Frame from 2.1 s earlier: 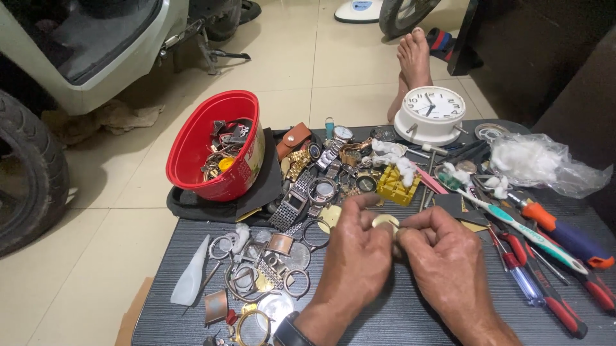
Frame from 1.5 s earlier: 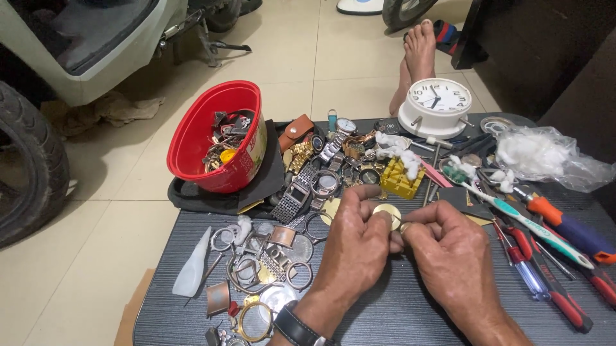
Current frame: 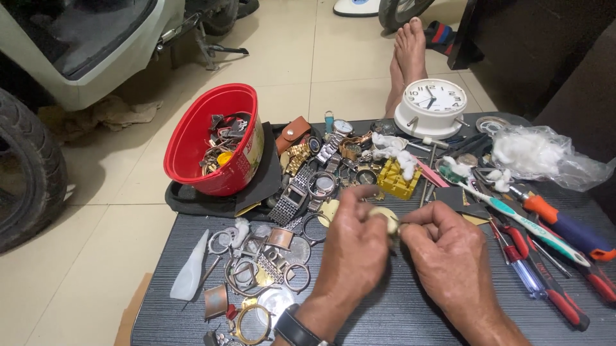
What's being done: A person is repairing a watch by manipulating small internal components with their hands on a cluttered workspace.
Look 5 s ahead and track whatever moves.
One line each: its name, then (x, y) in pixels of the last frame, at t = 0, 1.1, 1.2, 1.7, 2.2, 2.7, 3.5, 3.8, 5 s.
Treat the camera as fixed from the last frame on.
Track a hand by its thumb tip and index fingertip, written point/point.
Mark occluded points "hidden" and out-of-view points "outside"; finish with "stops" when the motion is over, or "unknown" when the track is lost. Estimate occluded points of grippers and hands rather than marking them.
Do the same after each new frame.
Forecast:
round brass watch dial: (385, 217) (369, 203) (373, 204) (389, 216) (392, 214) (390, 216) stops
left hand: (379, 225)/(378, 186) (370, 210)/(369, 187) (373, 210)/(374, 188) (384, 224)/(381, 190) (388, 221)/(385, 189) (385, 220)/(389, 205) (382, 217)/(383, 190) stops
right hand: (409, 232)/(404, 232) (415, 230)/(411, 226) (413, 229)/(410, 226) (408, 230)/(405, 229) (407, 222)/(402, 215) (417, 225)/(410, 215) (417, 232)/(408, 227) stops

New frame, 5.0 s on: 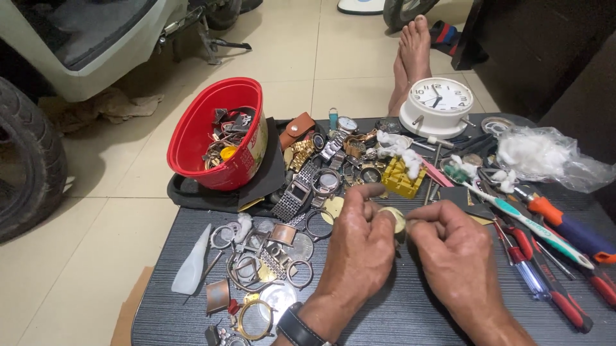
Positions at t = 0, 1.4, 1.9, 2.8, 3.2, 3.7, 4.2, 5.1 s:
left hand: (383, 215)/(381, 186) (401, 220)/(410, 196) (383, 210)/(387, 183) (392, 210)/(394, 189) (384, 207)/(385, 182) (384, 212)/(386, 181) (395, 214)/(397, 189) (390, 212)/(390, 187)

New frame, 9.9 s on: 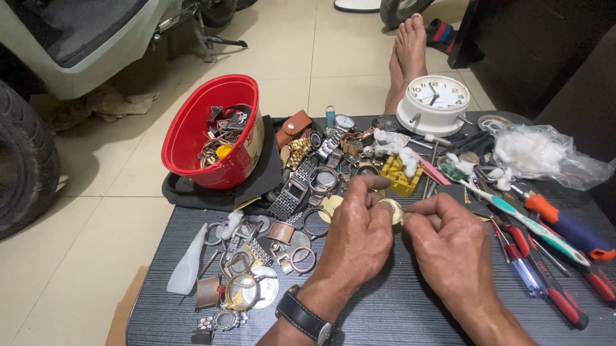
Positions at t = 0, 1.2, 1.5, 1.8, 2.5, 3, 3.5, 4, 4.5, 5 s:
right hand: (414, 221)/(408, 219) (411, 231)/(407, 227) (408, 234)/(402, 231) (410, 231)/(405, 230) (407, 222)/(404, 218) (417, 222)/(411, 219) (419, 223)/(411, 219) (413, 224)/(409, 220) stops

